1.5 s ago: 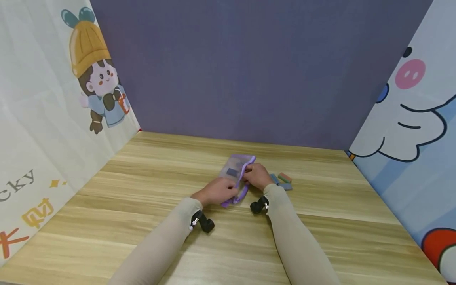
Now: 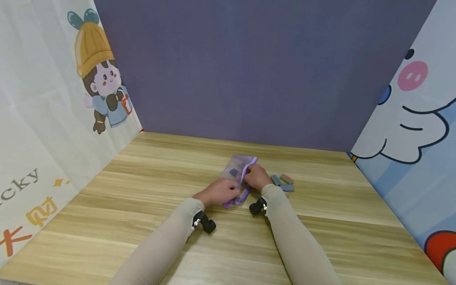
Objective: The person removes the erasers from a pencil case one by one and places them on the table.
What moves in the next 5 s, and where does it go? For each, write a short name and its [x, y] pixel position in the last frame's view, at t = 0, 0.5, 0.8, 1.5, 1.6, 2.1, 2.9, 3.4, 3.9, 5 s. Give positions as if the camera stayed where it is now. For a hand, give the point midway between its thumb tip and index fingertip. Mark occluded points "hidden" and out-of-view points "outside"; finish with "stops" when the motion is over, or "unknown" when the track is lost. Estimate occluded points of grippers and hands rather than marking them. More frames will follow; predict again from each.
black eraser: [235, 173] [235, 173] [235, 173] [238, 174] [238, 174] [240, 176] [242, 177] [242, 176] [243, 177] [246, 178]

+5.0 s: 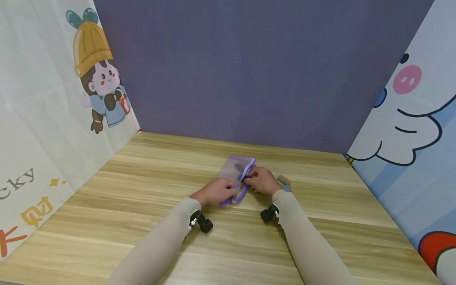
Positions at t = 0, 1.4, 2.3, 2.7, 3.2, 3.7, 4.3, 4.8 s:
black eraser: [244, 179] [257, 174] [264, 176] [265, 180] [266, 184] stops
right hand: [248, 181] [263, 176] [271, 177] [273, 180] [273, 184] [273, 184] [271, 183] [269, 178]

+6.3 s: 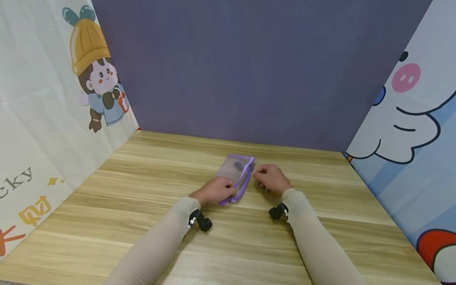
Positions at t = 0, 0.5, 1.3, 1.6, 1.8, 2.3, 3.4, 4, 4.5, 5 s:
right hand: [256, 176] [251, 175] [248, 176] [247, 177] [247, 177] [247, 175] stops

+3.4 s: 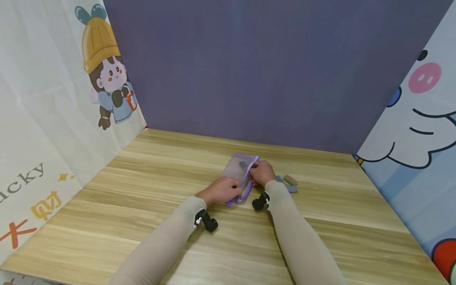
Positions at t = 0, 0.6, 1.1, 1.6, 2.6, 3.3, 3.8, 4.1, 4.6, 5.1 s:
black eraser: [244, 165] [244, 165] [242, 165] [242, 165] [243, 165] [243, 167] [244, 169] [245, 170] [247, 172] [251, 171]

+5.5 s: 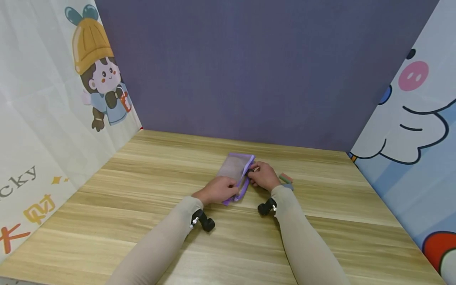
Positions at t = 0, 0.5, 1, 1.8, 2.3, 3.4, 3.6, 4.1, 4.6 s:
black eraser: [249, 170] [249, 170] [249, 170] [252, 169] [253, 169] [258, 169] [258, 169] [260, 168] [267, 161]
right hand: [251, 173] [249, 172] [250, 171] [254, 168] [256, 167] [264, 166] [263, 166] [266, 165] [272, 158]

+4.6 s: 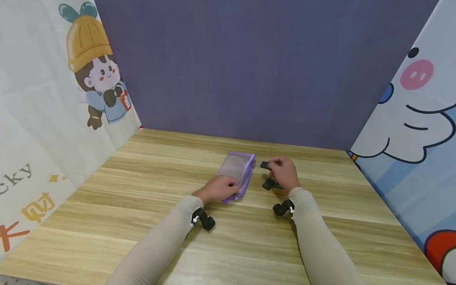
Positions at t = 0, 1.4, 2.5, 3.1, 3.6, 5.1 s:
black eraser: [266, 165] [274, 165] [286, 165] [294, 168] [298, 172] [297, 177]
right hand: [271, 163] [280, 163] [294, 162] [302, 164] [305, 167] [305, 175]

